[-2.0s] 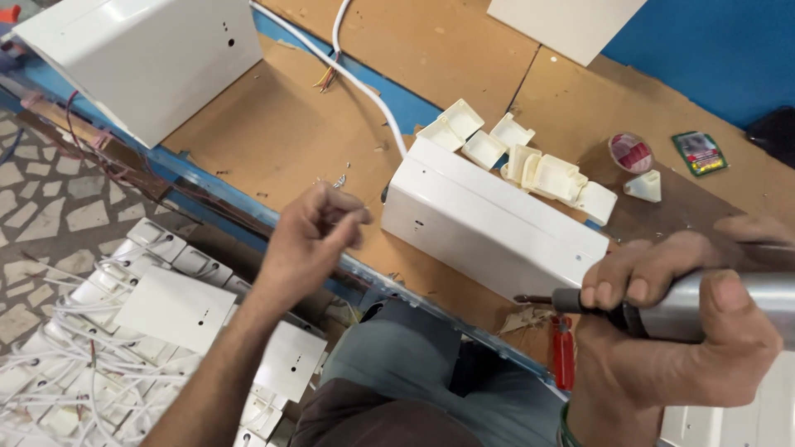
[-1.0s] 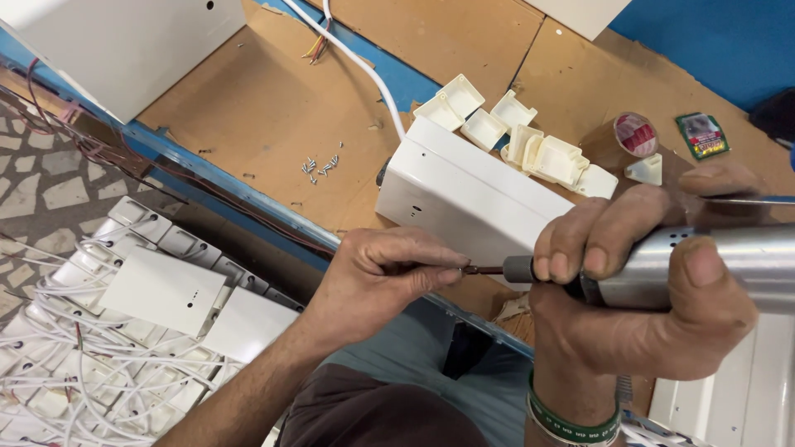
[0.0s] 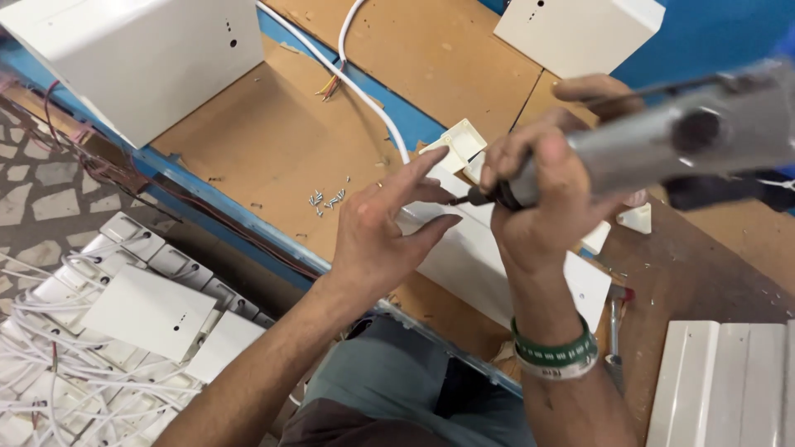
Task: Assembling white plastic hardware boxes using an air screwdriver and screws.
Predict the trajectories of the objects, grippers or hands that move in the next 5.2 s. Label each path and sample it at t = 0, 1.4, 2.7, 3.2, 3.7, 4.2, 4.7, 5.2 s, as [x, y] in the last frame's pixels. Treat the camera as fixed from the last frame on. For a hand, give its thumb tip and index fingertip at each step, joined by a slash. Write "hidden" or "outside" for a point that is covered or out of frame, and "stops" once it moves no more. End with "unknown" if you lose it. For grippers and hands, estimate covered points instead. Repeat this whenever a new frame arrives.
silver air screwdriver with blue coiled hose: [646, 147] [571, 149] [561, 121] [540, 123] outside [632, 331] [628, 341] [628, 341]
white plastic box with cable: [497, 255] [505, 254] [498, 247] [494, 254] [507, 257] [513, 264] [509, 254] [490, 256]
left hand: [454, 224]/[450, 151] [456, 196]/[442, 168] [451, 199]/[437, 188] [453, 198]/[442, 170] [455, 201]/[451, 177] [428, 178]/[448, 167] [426, 174]/[445, 158] [420, 187]/[412, 149]
right hand: [551, 143]/[577, 99] [473, 151]/[497, 118] [472, 139]/[491, 121] [464, 135]/[483, 114] [723, 144]/[713, 121] [609, 344]/[648, 330] [544, 330]/[595, 273] [513, 335]/[563, 291]

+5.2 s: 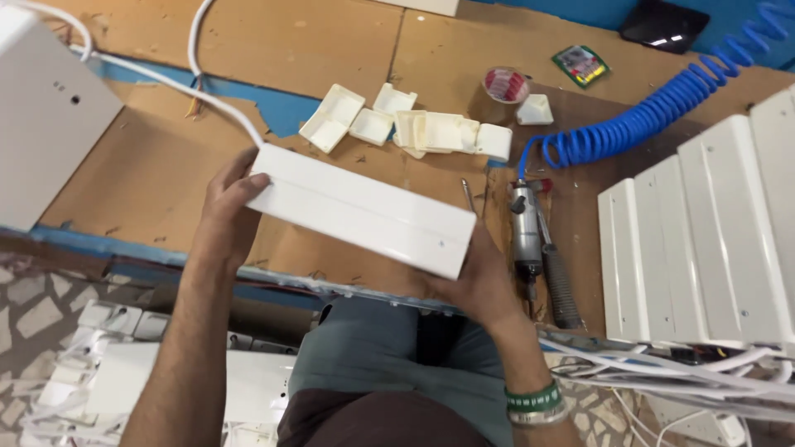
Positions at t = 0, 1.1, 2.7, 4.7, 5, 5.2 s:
white plastic box with cable: [363, 214] [260, 359] outside hidden hidden hidden
white plastic box with cable: [425, 5] [425, 5] [425, 5] [425, 5] [425, 5] outside
left hand: [258, 178]/[258, 147] [202, 417]/[203, 373] outside [189, 141]/[175, 120] [332, 230]/[327, 208] [327, 269]/[324, 268]
right hand: [419, 277]/[446, 217] [368, 336]/[372, 289] unknown

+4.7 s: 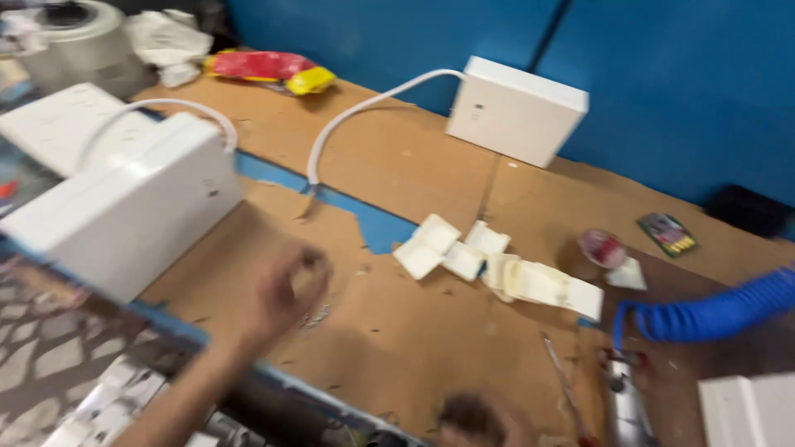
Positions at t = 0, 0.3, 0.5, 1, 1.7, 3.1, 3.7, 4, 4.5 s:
silver air screwdriver with blue coiled hose: [626, 404] [626, 404] [626, 404] [626, 404] [626, 404] [626, 404] [583, 372] [624, 367] [654, 437]
white plastic box with cable: [517, 112] [517, 112] [497, 133] [498, 133] [454, 228] [456, 307] [460, 315] stops
left hand: [328, 280]/[325, 263] [424, 379]/[424, 356] [389, 397]/[386, 395] unknown

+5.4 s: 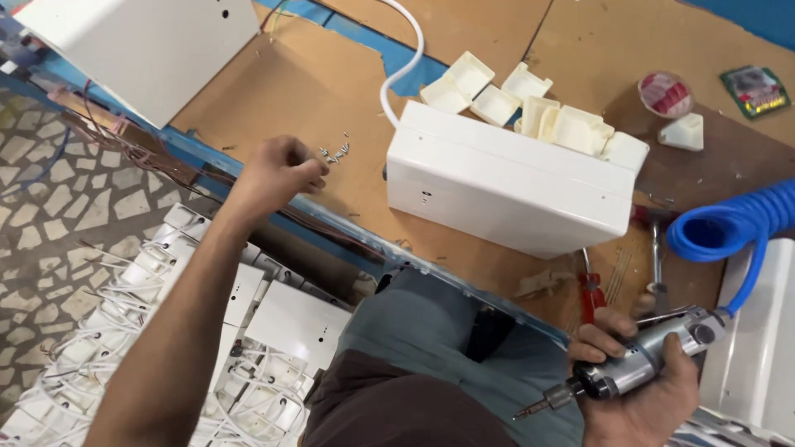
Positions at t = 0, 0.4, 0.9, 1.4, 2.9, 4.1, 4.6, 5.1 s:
silver air screwdriver with blue coiled hose: [646, 356] [668, 346] [709, 342] [707, 336] outside [753, 101] [790, 101] [774, 144]
white plastic box with cable: [507, 180] [507, 180] [507, 180] [507, 180] [507, 180] [484, 186] [484, 177] [483, 172]
small silver screw: [323, 173] [467, 295] [516, 300] [517, 308] [600, 242] [583, 199] hidden hidden
left hand: [321, 177]/[311, 174] [450, 298]/[460, 285] [501, 298]/[513, 298] [502, 299]/[511, 295] [549, 291]/[565, 283] [582, 212]/[580, 198] [596, 207]/[582, 201] [590, 206]/[578, 199]
right hand: [676, 336]/[646, 310] [675, 333]/[654, 295] [729, 319]/[717, 284] [770, 328]/[739, 285] outside [647, 112]/[664, 82] [672, 122]/[685, 102] [646, 141]/[670, 119]

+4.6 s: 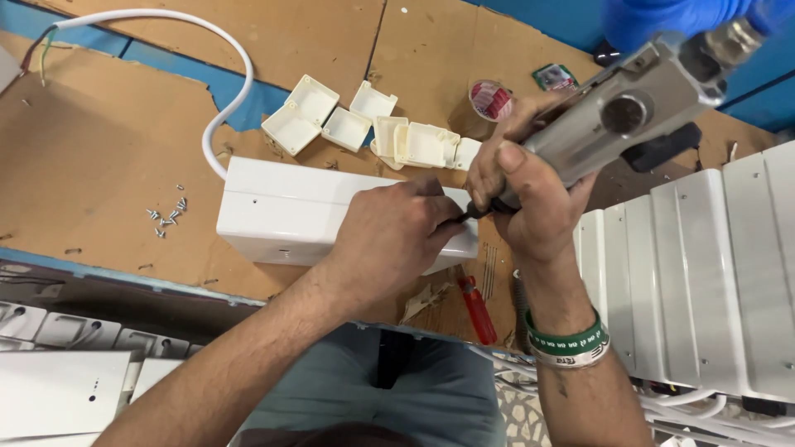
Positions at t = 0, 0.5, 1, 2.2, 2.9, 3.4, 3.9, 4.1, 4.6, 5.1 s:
silver air screwdriver with blue coiled hose: [596, 124] [591, 170] [583, 122] [579, 282] [666, 341] [717, 400] [685, 365] [681, 362] [672, 357] [665, 350]
white plastic box with cable: [345, 217] [343, 212] [346, 214] [358, 232] [374, 236] stops
left hand: [462, 228]/[449, 221] [456, 227]/[445, 220] [461, 228]/[447, 218] [470, 219]/[447, 212] [380, 382]/[396, 364] [456, 371]/[466, 357] [463, 369]/[471, 356] [463, 370]/[471, 357] [459, 368]/[468, 356] [455, 366]/[462, 355]
right hand: [507, 152]/[515, 127] [488, 178]/[505, 147] [491, 151]/[502, 125] [543, 283]/[551, 276] [605, 339]/[604, 301] [680, 387]/[667, 327] [670, 353]/[651, 305] [664, 349]/[644, 306] [655, 342]/[638, 292] [638, 340]/[623, 289]

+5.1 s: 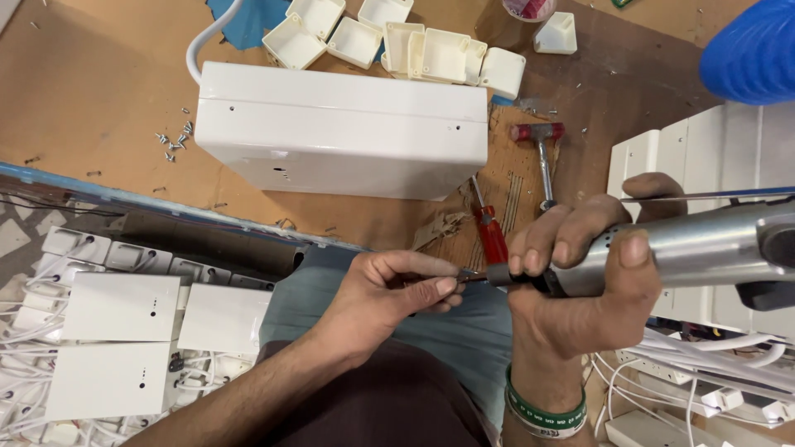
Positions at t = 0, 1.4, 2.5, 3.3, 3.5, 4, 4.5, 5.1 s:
silver air screwdriver with blue coiled hose: [671, 252] outside outside outside outside [589, 29] [558, 18] [590, 12]
small silver screw: [460, 279] [460, 128] [458, 135] hidden hidden hidden hidden hidden
left hand: [441, 283]/[452, 274] [439, 153]/[469, 82] [464, 174]/[468, 124] [462, 148]/[462, 127] [465, 149]/[462, 128] [462, 155]/[459, 133] [458, 153]/[456, 135] [457, 153]/[455, 138]
right hand: [635, 237]/[630, 186] outside [527, 14]/[548, 2] [486, 41]/outside [476, 40]/outside [460, 73]/[496, 17] [453, 69]/[479, 24] [460, 60]/[493, 4]

